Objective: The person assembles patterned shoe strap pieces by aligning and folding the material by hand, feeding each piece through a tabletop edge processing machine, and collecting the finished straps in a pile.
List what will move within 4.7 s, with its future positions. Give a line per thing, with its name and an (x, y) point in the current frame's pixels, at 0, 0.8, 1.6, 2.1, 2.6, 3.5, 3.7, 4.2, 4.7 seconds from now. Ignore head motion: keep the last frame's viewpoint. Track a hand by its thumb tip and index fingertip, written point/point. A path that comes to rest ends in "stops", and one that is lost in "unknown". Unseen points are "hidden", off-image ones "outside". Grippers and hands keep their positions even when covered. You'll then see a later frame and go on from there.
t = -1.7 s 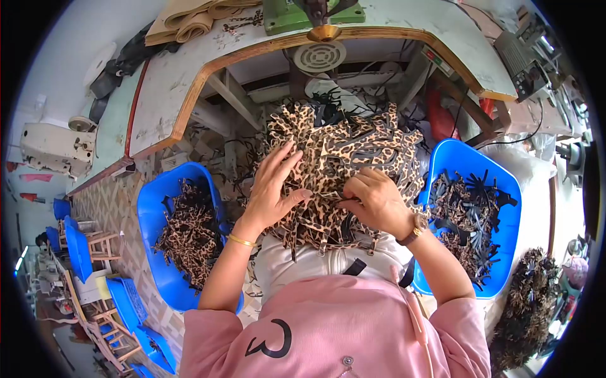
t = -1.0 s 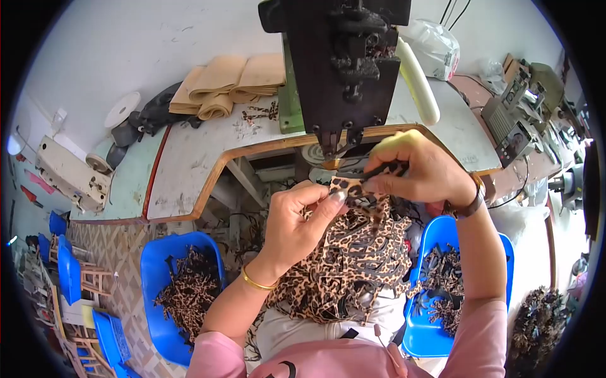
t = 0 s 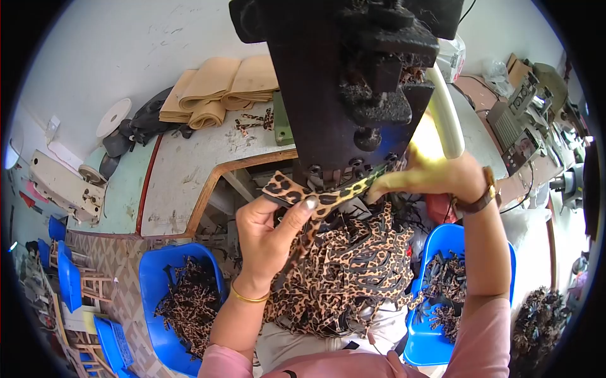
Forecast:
leopard-print shoe strap piece: (333, 198) (335, 194) (366, 210) (359, 194) (319, 197) (341, 217) (340, 214) (331, 197) (340, 201)
left hand: (309, 202)/(311, 200) (320, 210)/(325, 218) (337, 219)/(340, 214) (328, 207)/(332, 213) (284, 199)/(288, 201) (336, 208)/(332, 216) (332, 206)/(327, 215) (270, 202)/(263, 214) (327, 203)/(333, 214)
right hand: (376, 190)/(385, 148) (347, 192)/(351, 191) (377, 229)/(382, 224) (381, 189)/(371, 192) (343, 206)/(341, 175) (352, 195)/(351, 178) (347, 194)/(356, 158) (375, 189)/(377, 173) (349, 203)/(357, 175)

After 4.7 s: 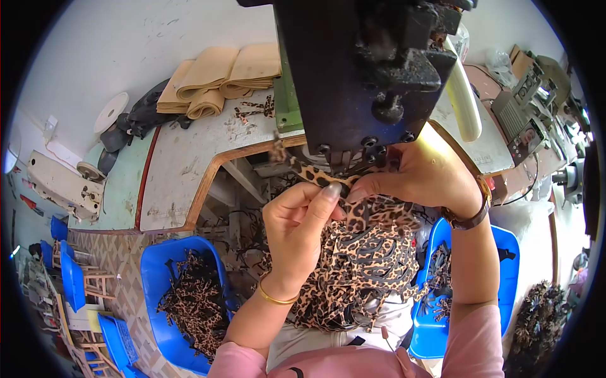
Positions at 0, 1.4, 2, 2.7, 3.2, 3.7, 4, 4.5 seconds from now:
leopard-print shoe strap piece: (346, 189) (352, 204) (360, 191) (363, 188) (337, 189) (188, 242) (196, 304) hidden
left hand: (335, 190)/(342, 202) (347, 196)/(350, 203) (333, 199)/(335, 205) (354, 196)/(361, 202) (312, 191)/(312, 199) (142, 255)/(155, 261) (176, 324)/(169, 331) (306, 265)/(291, 240)
right hand: (359, 190)/(366, 159) (372, 224)/(371, 207) (348, 250)/(346, 214) (377, 151)/(389, 159) (375, 174)/(371, 165) (367, 214)/(375, 215) (355, 255)/(355, 242) (361, 265)/(363, 251)

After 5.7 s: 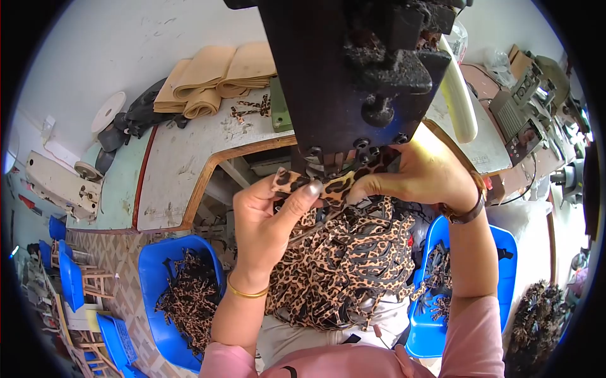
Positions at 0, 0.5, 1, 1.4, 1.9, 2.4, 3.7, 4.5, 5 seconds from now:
leopard-print shoe strap piece: (329, 188) (302, 187) (334, 188) (306, 217) (368, 186) (349, 185) (340, 212) (325, 186) (337, 186)
left hand: (314, 185)/(316, 182) (238, 174)/(238, 174) (311, 197)/(314, 210) (298, 226)/(283, 220) (345, 194)/(346, 200) (319, 192)/(321, 201) (342, 197)/(338, 203) (253, 185)/(250, 201) (347, 197)/(356, 211)
right hand: (356, 197)/(354, 149) (378, 160)/(383, 158) (349, 178)/(376, 174) (324, 240)/(321, 231) (384, 187)/(386, 188) (378, 177)/(368, 178) (357, 190)/(353, 142) (372, 175)/(367, 155) (368, 174)/(372, 147)

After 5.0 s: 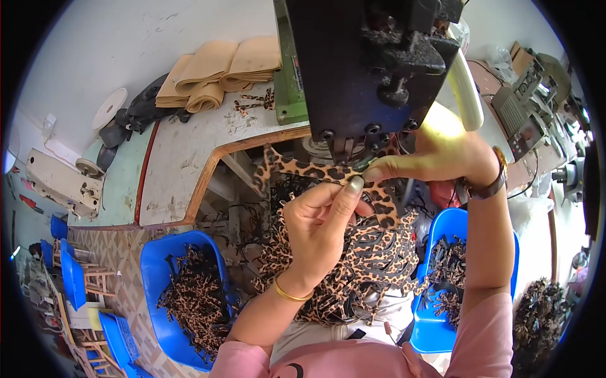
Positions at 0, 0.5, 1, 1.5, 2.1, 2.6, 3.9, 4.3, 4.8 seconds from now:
leopard-print shoe strap piece: (343, 178) (352, 182) (341, 205) (366, 189) (365, 179) (365, 177) (203, 302) hidden hidden
leopard-print shoe strap piece: hidden hidden hidden hidden hidden hidden (366, 225) (371, 185) (357, 176)
left hand: (356, 186)/(364, 200) (332, 182)/(336, 194) (329, 206)/(322, 200) (348, 184)/(350, 193) (344, 192)/(347, 197) (350, 178)/(357, 195) (172, 296)/(163, 296) (349, 197)/(346, 204) (318, 188)/(323, 190)
right hand: (376, 163)/(380, 136) (385, 157)/(393, 146) (376, 209)/(375, 204) (372, 213)/(368, 187) (386, 182)/(404, 137) (385, 133)/(387, 131) (375, 233)/(376, 224) (383, 183)/(389, 182) (376, 163)/(387, 149)

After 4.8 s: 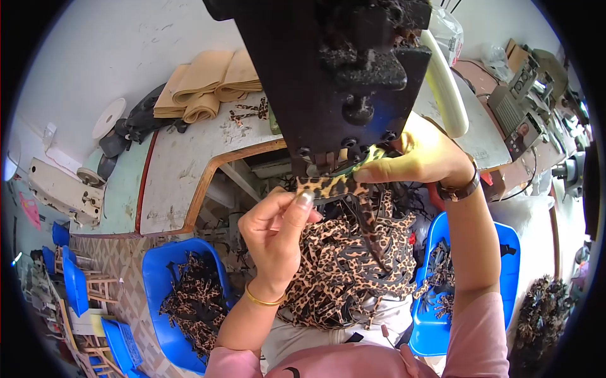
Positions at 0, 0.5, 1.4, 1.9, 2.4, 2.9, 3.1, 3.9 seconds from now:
leopard-print shoe strap piece: (343, 186) (326, 186) (312, 194) (346, 220) (360, 181) (317, 188) (307, 189) (339, 208)
left hand: (305, 199)/(310, 200) (289, 190)/(288, 205) (284, 204)/(287, 215) (328, 225)/(320, 224) (335, 195)/(343, 201) (287, 191)/(297, 197) (276, 188)/(283, 193) (335, 193)/(331, 204)
right hand: (362, 173)/(372, 159) (394, 164)/(399, 126) (340, 202)/(359, 203) (358, 244)/(369, 229) (382, 171)/(382, 186) (345, 185)/(344, 160) (337, 198)/(339, 166) (343, 192)/(343, 158)

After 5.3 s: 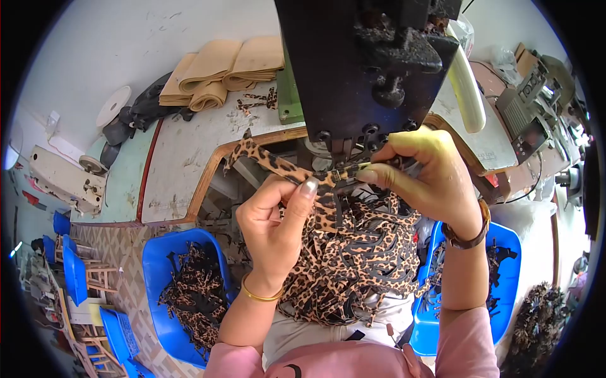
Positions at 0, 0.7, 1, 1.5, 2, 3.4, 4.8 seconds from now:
leopard-print shoe strap piece: (322, 186) (360, 192) (363, 184) (364, 182) (351, 182) hidden hidden
leopard-print shoe strap piece: hidden hidden hidden hidden hidden (342, 277) (345, 180)
left hand: (312, 189)/(309, 202) (349, 192)/(345, 201) (348, 178)/(351, 193) (343, 189)/(351, 191) (324, 183)/(330, 183) (258, 255)/(253, 250) (312, 176)/(319, 175)
right hand: (368, 180)/(381, 165) (383, 215)/(378, 197) (372, 213)/(366, 189) (387, 143)/(386, 142) (386, 155)/(386, 151) (376, 293)/(375, 284) (367, 168)/(364, 137)

